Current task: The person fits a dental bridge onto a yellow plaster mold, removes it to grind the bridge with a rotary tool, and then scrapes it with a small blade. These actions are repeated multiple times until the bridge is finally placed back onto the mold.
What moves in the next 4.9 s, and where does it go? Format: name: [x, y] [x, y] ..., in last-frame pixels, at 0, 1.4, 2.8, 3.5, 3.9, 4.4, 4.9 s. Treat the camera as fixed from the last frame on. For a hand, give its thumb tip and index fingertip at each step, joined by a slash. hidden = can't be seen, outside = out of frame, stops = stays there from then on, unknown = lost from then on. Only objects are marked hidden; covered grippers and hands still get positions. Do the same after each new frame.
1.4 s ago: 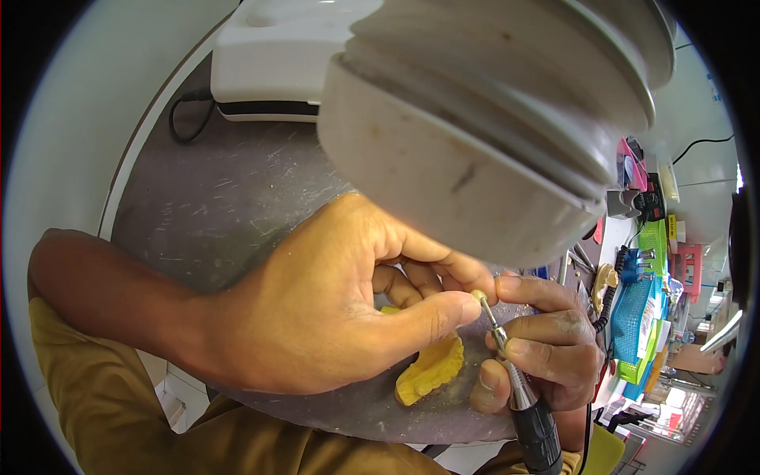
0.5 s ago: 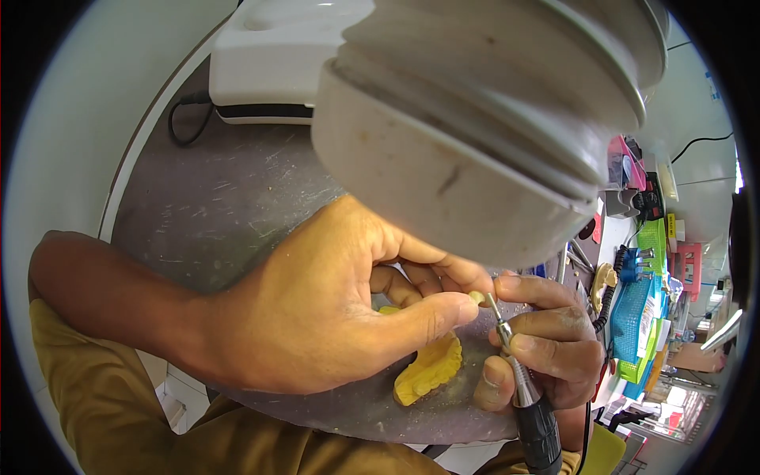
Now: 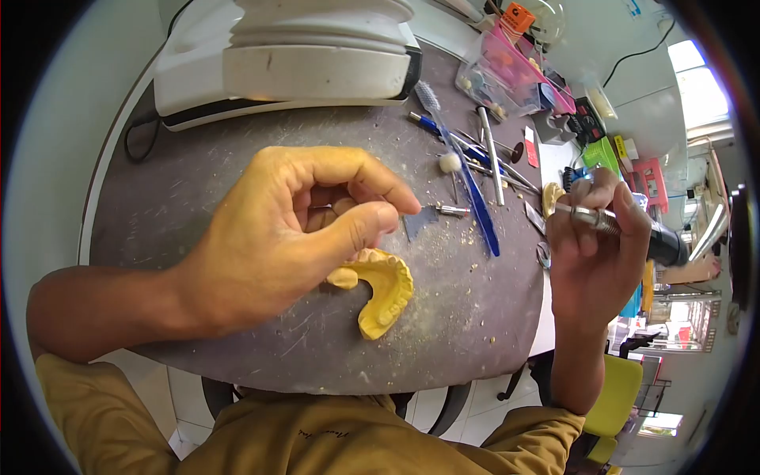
black and silver rotary tool: [635, 230] hidden hidden [498, 194] stops
tooth-colored dental bridge: hidden [381, 223] [376, 258] [376, 254] hidden hidden hidden
small flat dark blade: [418, 221] [418, 221] [418, 221] [412, 231] [441, 229] [443, 233] [424, 251]
left hand: [392, 216]/[399, 210] [362, 226]/[393, 194] [360, 259]/[379, 242] [359, 258]/[378, 236] [360, 253]/[376, 244] [370, 254]/[369, 245] [363, 257]/[365, 246]
right hand: [631, 180]/[595, 209] [436, 229]/[437, 201] [440, 222]/[438, 202] [437, 224]/[419, 205] [456, 213]/[457, 206] [459, 233]/[454, 208] [448, 249]/[440, 227]

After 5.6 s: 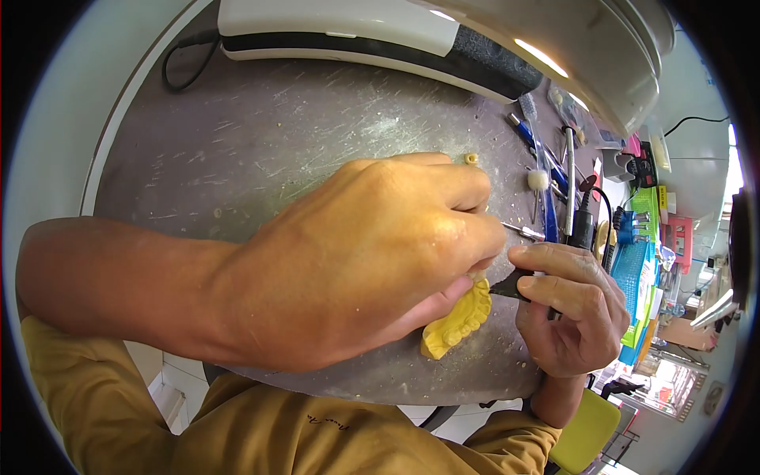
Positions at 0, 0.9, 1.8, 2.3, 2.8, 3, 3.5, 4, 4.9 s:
small flat dark blade: [509, 285] [562, 274] [512, 274] stops
right hand: [515, 281]/[526, 273] [545, 280]/[549, 253] [530, 280]/[532, 259] [531, 283]/[536, 260] [530, 287]/[530, 264] [522, 281]/[529, 253] [510, 283]/[509, 251] [502, 280]/[505, 261] [509, 279]/[498, 257]

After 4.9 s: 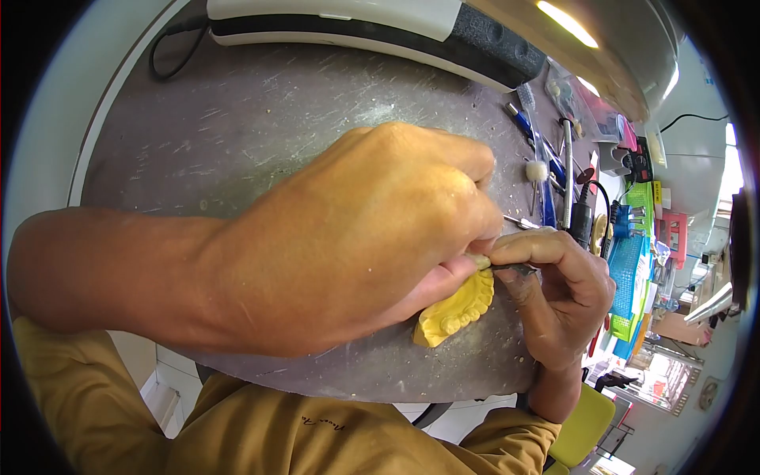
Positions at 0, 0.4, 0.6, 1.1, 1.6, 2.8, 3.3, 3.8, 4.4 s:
black and silver rotary tool: [579, 226] [579, 226] [579, 226] [579, 226] [579, 226] [570, 277] [649, 279] [650, 331] [601, 346]
tooth-colored dental bridge: [479, 260] [478, 261] [480, 261] [471, 255] [472, 258] [482, 263] [490, 252] [498, 239] [522, 213]
small flat dark blade: [512, 268] [509, 263] [510, 262] [509, 265] [510, 264] [501, 243] stops
left hand: [443, 250]/[462, 239] [443, 248]/[461, 237] [448, 251]/[467, 241] [450, 251]/[464, 239] [448, 250]/[462, 239] [468, 265]/[474, 251] [473, 267]/[480, 248] [485, 252]/[505, 229] [519, 221]/[516, 196]
right hand: [508, 272]/[497, 250] [492, 276]/[514, 220] [485, 283]/[519, 203] [502, 269]/[498, 241] [504, 261]/[497, 247] [540, 302]/[565, 325] [642, 290]/[613, 299] [611, 270]/[599, 209] [520, 290]/[573, 264]

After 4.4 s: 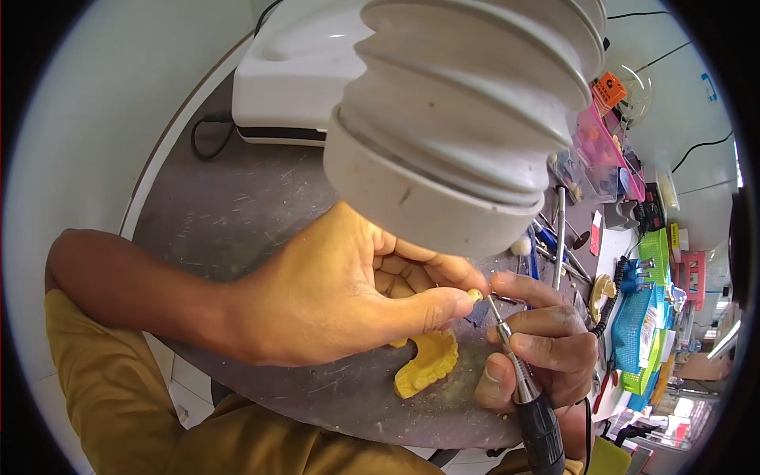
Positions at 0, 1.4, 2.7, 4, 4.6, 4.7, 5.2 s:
black and silver rotary tool: [533, 412] [518, 411] [520, 410] [530, 409] [644, 355] [618, 347] [559, 332]
tooth-colored dental bridge: [474, 296] [469, 301] [470, 300] [471, 297] [474, 299] [472, 303] [444, 339]
left hand: [464, 304]/[475, 279] [461, 319]/[475, 289] [458, 314]/[473, 286] [462, 308]/[473, 282] [461, 305]/[482, 288] [454, 306]/[473, 289] [425, 331]/[441, 320]
right hand: [474, 358]/[520, 339] [459, 361]/[503, 336] [458, 364]/[502, 335] [473, 369]/[518, 336] [627, 332]/[621, 331] [599, 349]/[605, 325] [553, 344]/[585, 317]

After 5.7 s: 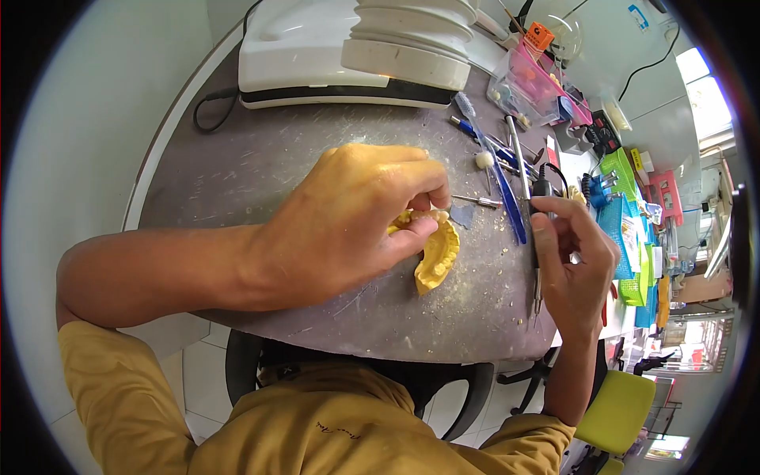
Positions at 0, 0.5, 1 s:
small flat dark blade: [461, 216] [461, 216] [474, 191]
right hand: [537, 215]/[542, 202] [476, 219]/[476, 196] [488, 207]/[477, 186]

